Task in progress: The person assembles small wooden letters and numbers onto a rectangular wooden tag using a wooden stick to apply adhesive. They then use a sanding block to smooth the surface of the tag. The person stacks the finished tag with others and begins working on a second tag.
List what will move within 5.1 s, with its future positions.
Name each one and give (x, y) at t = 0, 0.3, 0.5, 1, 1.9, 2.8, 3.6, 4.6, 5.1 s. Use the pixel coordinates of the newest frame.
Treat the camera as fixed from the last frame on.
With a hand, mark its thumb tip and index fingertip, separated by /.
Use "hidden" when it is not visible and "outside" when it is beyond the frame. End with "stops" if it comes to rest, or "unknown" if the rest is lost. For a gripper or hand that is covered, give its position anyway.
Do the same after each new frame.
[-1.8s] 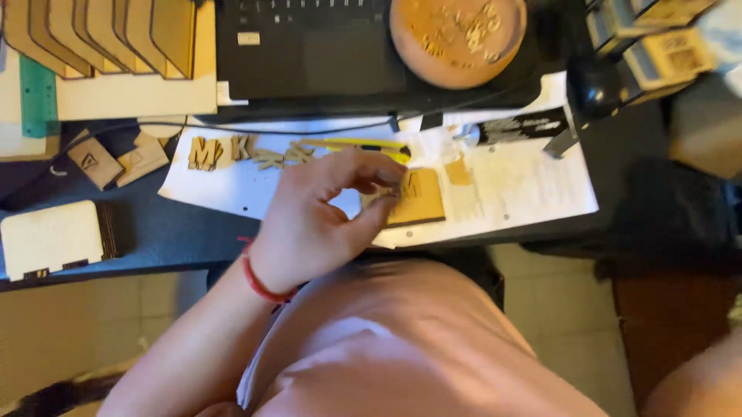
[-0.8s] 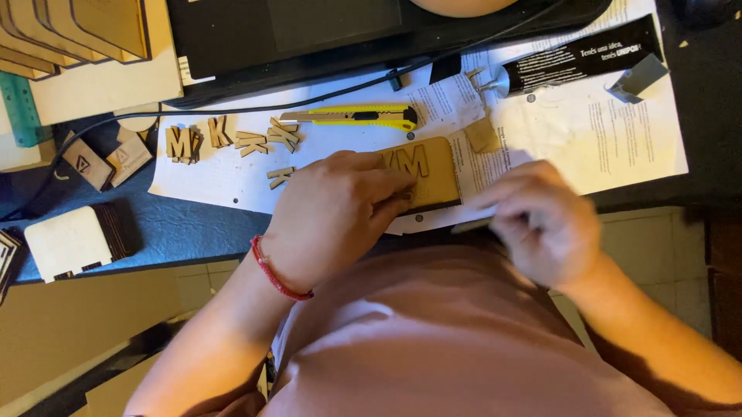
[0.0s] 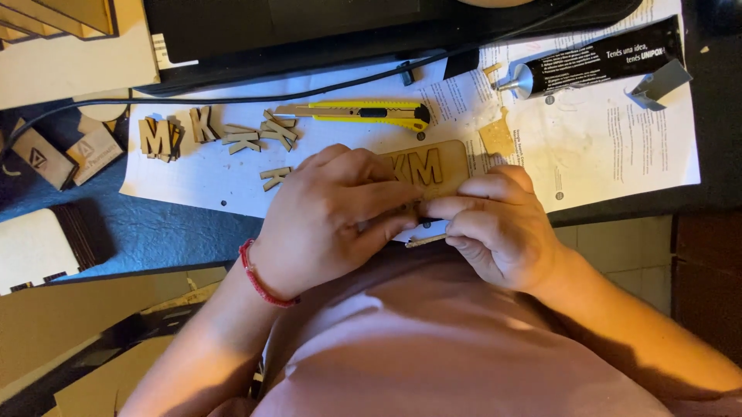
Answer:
thin wooden stick: (434, 240) (433, 240) (443, 242) (436, 241) (435, 240) (433, 233) (456, 241) (549, 185) (585, 146)
left hand: (415, 218)/(421, 193) (409, 232)/(421, 194) (408, 230)/(420, 191) (409, 222)/(417, 184) (411, 216)/(417, 184) (410, 211)/(417, 182) (403, 245)/(395, 203) (371, 203)/(354, 189) (377, 127)/(386, 132)
right hand: (451, 237)/(455, 233) (453, 243)/(454, 231) (465, 236)/(462, 232) (455, 234)/(460, 231) (454, 227)/(461, 229) (455, 226)/(455, 223) (472, 223)/(472, 227) (555, 183)/(551, 174) (602, 160)/(587, 154)

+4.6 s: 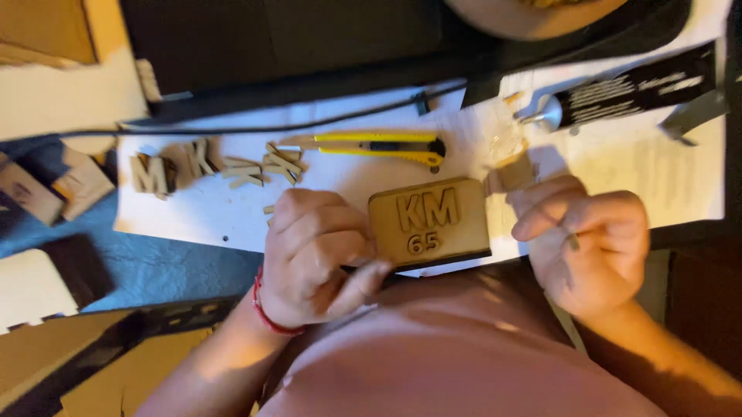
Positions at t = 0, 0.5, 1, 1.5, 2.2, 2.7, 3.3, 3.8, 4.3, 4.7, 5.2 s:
thin wooden stick: (573, 241) (615, 207) hidden hidden (677, 245) (586, 255) (570, 219) (567, 242) (567, 244) (564, 261) (564, 252)
small wooden number 6: hidden hidden hidden hidden (428, 186) (521, 215) (503, 210) (503, 223) (502, 225) (505, 228) (505, 234)
left hand: (385, 265)/(366, 248) (397, 213)/(407, 214) outside outside (426, 208)/(437, 164) (512, 250)/(537, 191) (485, 238)/(523, 177) (490, 254)/(517, 195) (489, 263)/(516, 194) (493, 260)/(517, 203) (489, 247)/(511, 218)
right hand: (580, 242)/(574, 228) (633, 222)/(617, 214) (714, 298)/(684, 278) (710, 299)/(687, 282) (696, 257)/(677, 247) (605, 292)/(634, 270) (616, 249)/(610, 226) (626, 280)/(613, 254) (630, 260)/(628, 284) (632, 274)/(627, 282) (621, 263)/(627, 281)

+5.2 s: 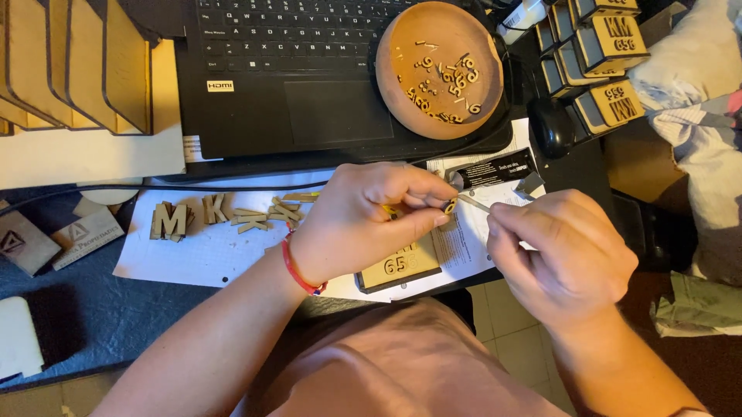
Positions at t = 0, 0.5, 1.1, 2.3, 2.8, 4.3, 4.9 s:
thin wooden stick: (477, 205) (468, 206) (470, 204) (467, 213) (473, 218) (468, 227) (474, 236)
small wooden number 6: (450, 207) (449, 201) (448, 202) (451, 211) (454, 212) (454, 218) (457, 227)
left hand: (443, 217)/(452, 198) (444, 217)/(450, 185) (443, 215)/(451, 188) (450, 228)/(452, 200) (450, 227)/(453, 201) (447, 237)/(444, 212) (453, 240)/(448, 220)
right hand: (498, 205)/(501, 208) (479, 224)/(491, 223) (497, 212)/(490, 209) (483, 220)/(484, 217) (490, 226)/(492, 220) (493, 229)/(485, 218) (499, 236)/(485, 229)

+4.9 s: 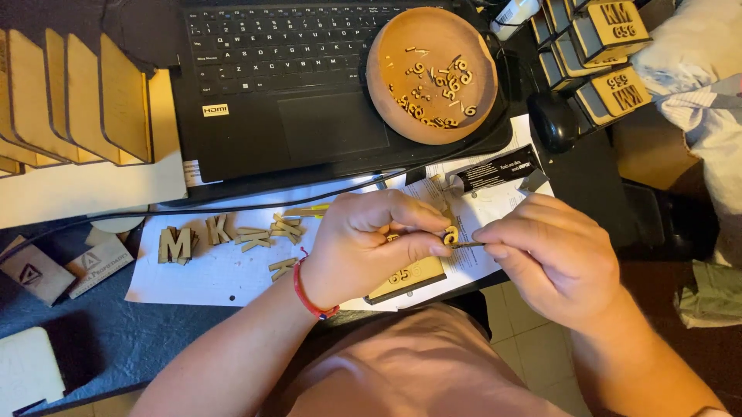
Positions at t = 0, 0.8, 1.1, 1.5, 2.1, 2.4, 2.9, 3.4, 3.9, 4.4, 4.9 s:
thin wooden stick: (468, 244) (472, 230) (472, 231) (469, 226) (476, 211) (523, 193) (469, 216) (472, 221) (471, 220) (469, 215) (466, 214)
small wooden number 6: (450, 236) (448, 232) (450, 233) (451, 233) (448, 227) (448, 225) (447, 224) (446, 223) (448, 225) (449, 217) (443, 213)
left hand: (447, 249)/(440, 230) (439, 249)/(440, 223) (442, 249)/(442, 224) (443, 246)/(449, 223) (438, 237)/(447, 217) (438, 235)/(446, 214) (439, 240)/(444, 209) (440, 240)/(444, 212) (443, 241)/(445, 216) (445, 236)/(438, 214) (441, 231)/(434, 204)
right hand: (492, 243)/(479, 236) (494, 224)/(493, 217) (495, 224)/(490, 220) (491, 225)/(489, 216) (503, 214)/(503, 203) (547, 196)/(553, 194) (495, 224)/(493, 216) (505, 232)/(496, 228) (506, 234)/(490, 227) (497, 228)/(487, 219) (492, 236)/(479, 225)

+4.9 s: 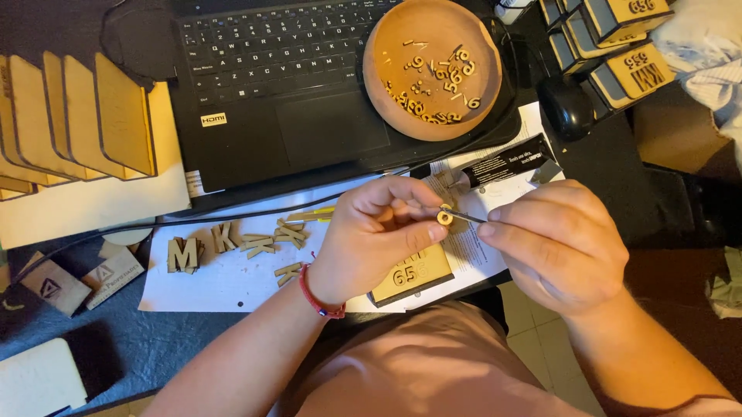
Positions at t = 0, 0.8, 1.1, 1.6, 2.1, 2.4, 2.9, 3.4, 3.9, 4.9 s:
thin wooden stick: (467, 217) (473, 226) (472, 213) (457, 208) (449, 192) (519, 149) (470, 223) (468, 230) (468, 219) (463, 219)
left hand: (443, 234)/(435, 207) (440, 231)/(440, 202) (440, 230)/(451, 204) (430, 225)/(437, 171) (431, 224)/(433, 168) (426, 221)/(441, 198) (444, 237)/(444, 205) (445, 239)/(442, 210) (439, 238)/(441, 212) (432, 230)/(429, 205)
right hand: (495, 239)/(482, 227) (506, 224)/(501, 228) (497, 214)/(497, 213) (486, 207)/(482, 204) (473, 194)/(472, 186) (544, 151)/(550, 145) (493, 221)/(494, 219) (493, 227)/(489, 227) (488, 213)/(487, 213) (483, 218)/(484, 216)

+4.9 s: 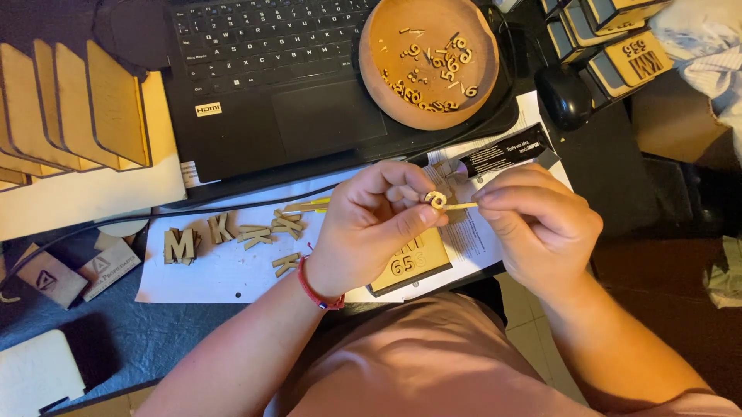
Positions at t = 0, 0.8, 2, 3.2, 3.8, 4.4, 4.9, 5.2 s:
thin wooden stick: (461, 206) (504, 187) (469, 295) (454, 288) (466, 297) (451, 292) (455, 293) (457, 293)
small wooden number 6: (436, 200) (423, 198) hidden (431, 245) (427, 235) stops
left hand: (430, 217)/(427, 192) (428, 208)/(425, 191) (428, 263)/(415, 276) (424, 274)/(428, 248) (408, 260)/(424, 242) (413, 254)/(424, 240) (412, 252)/(424, 240) (415, 259)/(430, 246)
right hand: (482, 204)/(483, 203) (519, 190)/(524, 188) (483, 279)/(477, 276) (470, 279)/(465, 275) (472, 283)/(476, 278) (465, 273)/(465, 277) stops

